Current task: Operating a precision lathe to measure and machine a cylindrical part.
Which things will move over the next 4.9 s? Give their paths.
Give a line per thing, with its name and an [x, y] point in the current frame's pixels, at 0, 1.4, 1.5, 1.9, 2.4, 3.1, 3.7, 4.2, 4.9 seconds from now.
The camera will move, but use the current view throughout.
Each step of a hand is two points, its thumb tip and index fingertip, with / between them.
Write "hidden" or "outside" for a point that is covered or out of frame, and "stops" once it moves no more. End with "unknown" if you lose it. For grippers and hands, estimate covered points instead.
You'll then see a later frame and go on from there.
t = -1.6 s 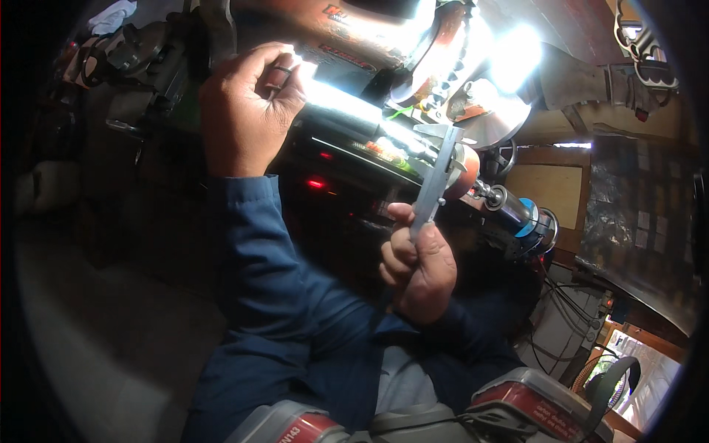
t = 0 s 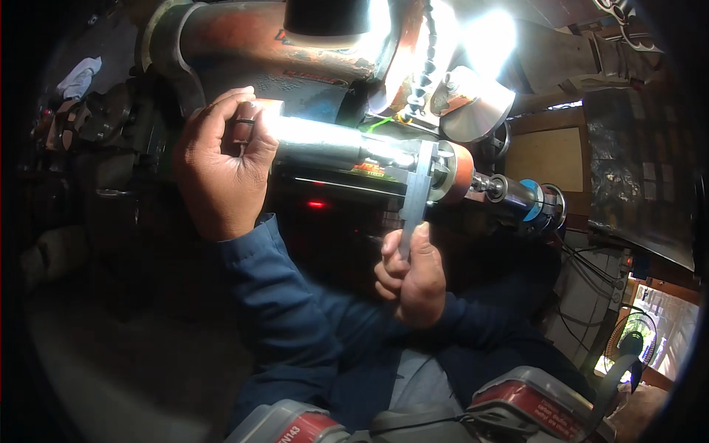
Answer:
large chrome spindle handwheel: [551, 208] [551, 208] [551, 208] [551, 208] [551, 208] [551, 208] [551, 208] [551, 208] [545, 179]
orange and steel rocking spindle assembly: [452, 173] [281, 125] [296, 130] [354, 120] [369, 134] [365, 137] [383, 144] [421, 153] [440, 142]
left hand: [263, 111]/[251, 93] [161, 98]/[161, 90] [174, 97]/[172, 94] [213, 72]/[214, 57] [240, 55]/[225, 64] [240, 59]/[232, 49] [254, 63]/[238, 54] [282, 60]/[266, 47] [283, 49]/[265, 51]
right hand: [431, 222]/[390, 249] [547, 252]/[548, 251] [547, 247]/[549, 244] [549, 235]/[544, 230] [403, 246]/[370, 214] [385, 247]/[374, 231] [393, 244]/[378, 225] [572, 192]/[580, 176] [516, 188]/[536, 172]

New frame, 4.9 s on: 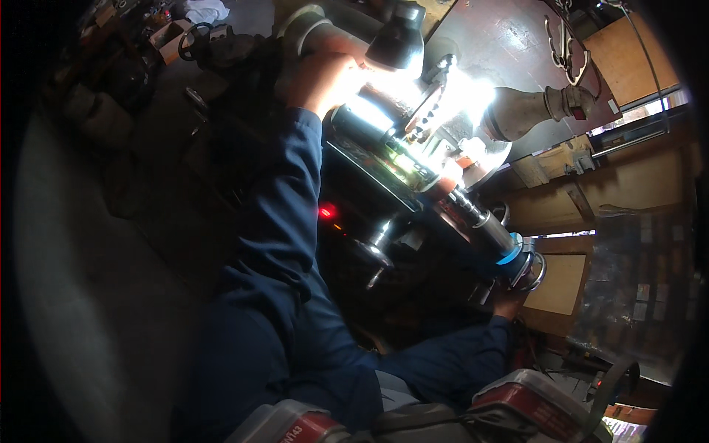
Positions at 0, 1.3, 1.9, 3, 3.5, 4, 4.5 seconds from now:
large chrome spindle handwheel: [531, 271] [527, 274] [533, 280] [529, 275] [522, 284] [521, 283] [533, 269]
orange and steel rocking spindle assembly: [441, 186] [445, 183] [447, 181] [415, 190] [409, 187] [388, 181] [383, 179]
left hand: [364, 74]/[353, 71] [344, 82]/[342, 67] [351, 79]/[345, 69] [328, 75]/[325, 65] [329, 75]/[329, 66] [320, 72]/[321, 60] [322, 72]/[323, 60]
right hand: [501, 276]/[525, 266] [542, 252]/[537, 250] [526, 246]/[520, 253] [514, 292]/[516, 291] [494, 283]/[502, 277] [492, 293]/[503, 285] [530, 281]/[544, 272]

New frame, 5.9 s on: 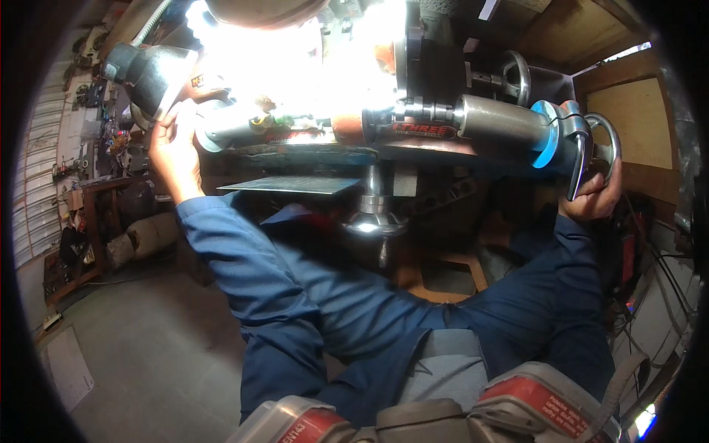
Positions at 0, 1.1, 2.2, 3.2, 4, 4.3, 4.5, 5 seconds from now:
orange and steel rocking spindle assembly: [349, 126] [369, 121] [378, 113] [377, 109] [378, 117] [367, 124] [360, 125] [343, 128]
right hand: [603, 173]/[618, 157] [594, 109]/[585, 109] [613, 129]/[609, 110] [583, 172]/[580, 151] [569, 139]/[570, 122] [572, 151]/[574, 132] [574, 159]/[576, 140] [591, 179]/[604, 153]

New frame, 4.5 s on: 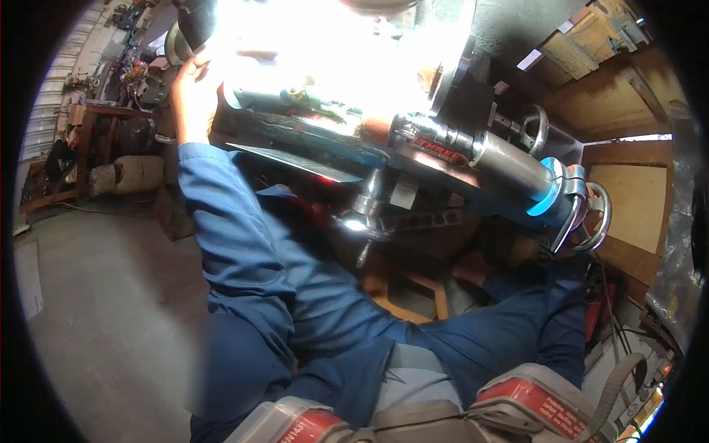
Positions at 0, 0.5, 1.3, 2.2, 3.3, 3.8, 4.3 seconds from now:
orange and steel rocking spindle assembly: [378, 128] [373, 128] [376, 125] [389, 126] [391, 122] [397, 126] [400, 126]
left hand: [222, 63]/[219, 53] [224, 64]/[220, 53] [226, 63]/[221, 53] [236, 57]/[231, 49] stops
right hand: [564, 219]/[572, 202] [577, 238]/[596, 219] [599, 183]/[597, 175] [571, 175]/[570, 186] [595, 174]/[589, 184] [612, 196]/[611, 183] [599, 232]/[607, 218]

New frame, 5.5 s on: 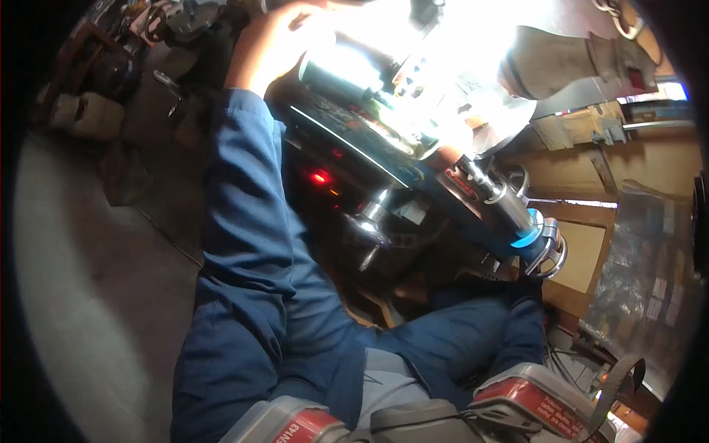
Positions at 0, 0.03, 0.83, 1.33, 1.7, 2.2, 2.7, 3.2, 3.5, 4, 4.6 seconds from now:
chrome feed handwheel with dial collar: [366, 230] [366, 230] [366, 230] [366, 230] [366, 230] [363, 235] [333, 231] [345, 230] [338, 230] [355, 233] [338, 230]
large chrome spindle handwheel: [549, 255] [550, 255] [533, 288] stops
metal traverse handwheel with crank: [514, 181] [514, 181] [514, 181] [514, 181] [510, 187] [516, 184] [512, 183] [515, 189] [511, 185] [518, 188] [490, 172]
orange and steel rocking spindle assembly: [445, 157] [446, 155] [411, 169] [410, 189] [398, 184] stops
left hand: [316, 24]/[312, 10] [316, 25]/[314, 10] [287, 40]/[274, 42] [250, 69]/[246, 66] [247, 159]/[240, 153] [352, 250]/[370, 237] [322, 230]/[320, 216] [359, 256]/[355, 260] [347, 232]/[343, 217] [379, 250]/[376, 247] [334, 219]/[345, 227]
right hand: [513, 249]/[523, 239] [513, 247]/[523, 237] [560, 244]/[562, 227] [494, 213]/[492, 208] [499, 199]/[496, 190] [513, 188]/[506, 189] [494, 211]/[492, 212] [508, 186]/[505, 180] [516, 174]/[510, 173] [497, 203]/[489, 216] [475, 183]/[471, 182]

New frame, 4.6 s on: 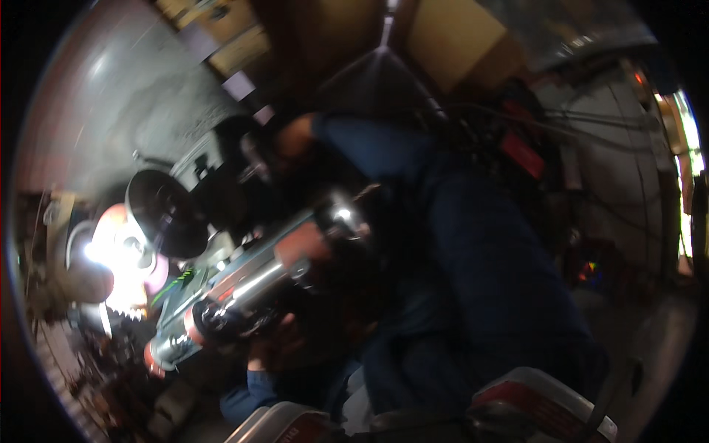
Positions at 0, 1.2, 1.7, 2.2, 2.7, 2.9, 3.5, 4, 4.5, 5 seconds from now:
metal traverse handwheel with crank: [258, 158] [254, 162] [265, 162] [265, 159] [277, 148] [269, 156] [276, 147] [286, 144] [260, 164] [278, 151]
left hand: [258, 322]/[276, 307] [244, 319]/[251, 300] [247, 331]/[239, 320] [279, 320]/[251, 306] [264, 305]/[265, 294] [245, 327]/[250, 305] [270, 325]/[257, 317] [256, 319]/[254, 316] [234, 321]/[244, 298] [238, 327]/[252, 304]
right hand: [280, 164]/[284, 161] [260, 160]/[258, 147] [282, 162]/[305, 163] [295, 173]/[307, 177] [276, 128]/[274, 121] [297, 165]/[304, 165] [306, 162]/[310, 164] [295, 133]/[291, 134] [286, 172]/[302, 179] [283, 134]/[281, 132]

